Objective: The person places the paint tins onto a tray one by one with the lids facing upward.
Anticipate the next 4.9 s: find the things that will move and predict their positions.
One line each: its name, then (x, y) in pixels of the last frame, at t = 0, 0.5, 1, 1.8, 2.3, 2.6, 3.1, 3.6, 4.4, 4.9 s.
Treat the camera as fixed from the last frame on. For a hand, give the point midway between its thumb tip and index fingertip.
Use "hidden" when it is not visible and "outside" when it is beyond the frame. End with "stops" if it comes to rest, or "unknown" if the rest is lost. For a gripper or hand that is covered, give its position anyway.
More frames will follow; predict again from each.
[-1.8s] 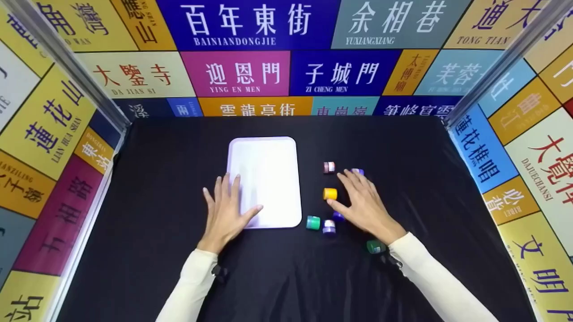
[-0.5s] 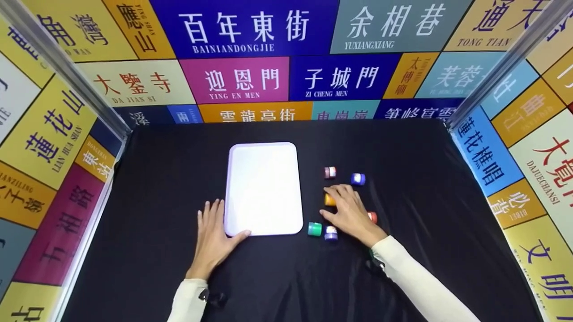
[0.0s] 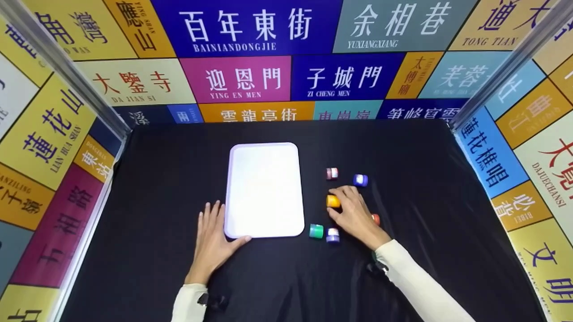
yellow paint tin: (333, 201) (333, 202) (334, 201) (320, 197) (305, 198) (296, 200) (281, 206) (268, 213) (249, 218) (248, 218)
right hand: (334, 196) (334, 197) (335, 197) (322, 194) (308, 195) (300, 197) (286, 203) (272, 209) (253, 215) (253, 214)

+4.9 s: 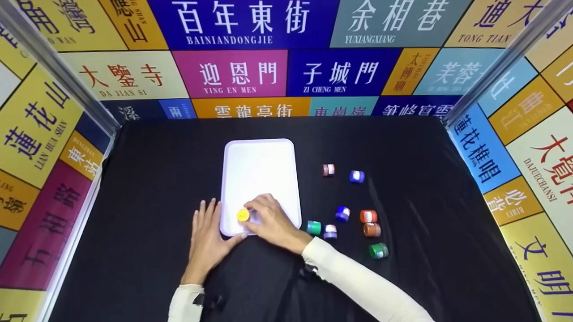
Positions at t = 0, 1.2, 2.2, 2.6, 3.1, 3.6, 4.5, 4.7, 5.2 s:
dark red paint tin: (329, 170) hidden (328, 170) (330, 172) (328, 174) (321, 177) (300, 193) (294, 197) (283, 203)
right hand: (249, 211) (317, 172) (332, 168) (332, 169) (331, 172) (325, 176) (303, 193) (298, 197) (288, 202)

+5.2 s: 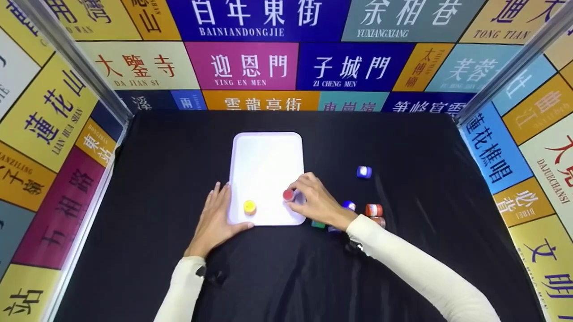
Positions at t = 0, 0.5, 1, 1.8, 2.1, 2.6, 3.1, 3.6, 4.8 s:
dark red paint tin: (289, 195) (282, 200) (277, 203) stops
right hand: (294, 195) (288, 199) (283, 202) (283, 202) (295, 192) (331, 179) (358, 168) (369, 166) (370, 169)

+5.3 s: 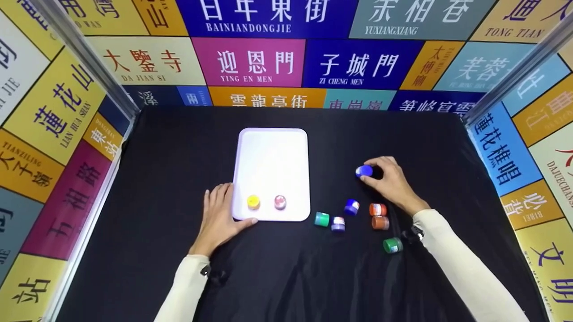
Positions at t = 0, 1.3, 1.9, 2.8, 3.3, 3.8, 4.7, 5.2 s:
blue paint tin: (364, 172) (304, 183) (286, 181) (265, 184) (258, 184) stops
right hand: (368, 167) (307, 179) (287, 179) (268, 182) (262, 181) (273, 174) (318, 169) (339, 177)

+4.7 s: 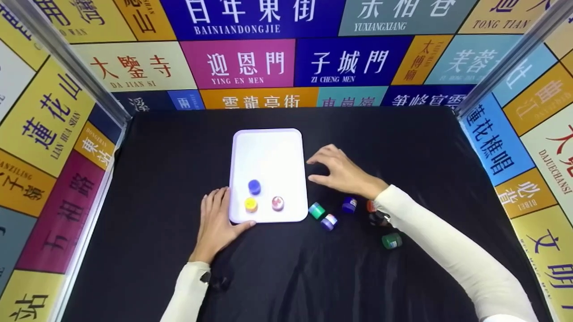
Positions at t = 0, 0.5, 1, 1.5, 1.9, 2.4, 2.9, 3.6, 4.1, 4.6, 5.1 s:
dark blue paint tin: (349, 205) (349, 205) (349, 205) (349, 205) (350, 205) (350, 204) (351, 198) (341, 192) (330, 188) (313, 189) (298, 186)
right hand: (314, 168) (336, 175) (350, 193) (353, 200) (354, 203) (355, 201) (354, 195) (344, 189) (334, 185) (317, 185) (303, 183)

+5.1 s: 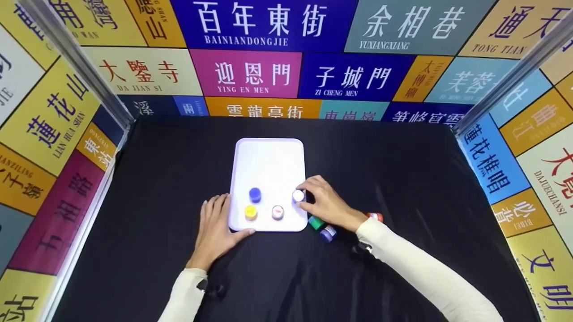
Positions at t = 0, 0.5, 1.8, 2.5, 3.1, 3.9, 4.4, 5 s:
dark blue paint tin: (298, 196) (282, 195) (277, 196) stops
teal green paint tin: (316, 223) (316, 223) (316, 223) (316, 223) (316, 222) (317, 220) (314, 210) (305, 198)
right hand: (303, 193) (286, 193) (301, 196) (317, 210) (319, 218) (322, 217) (319, 208) (310, 196)

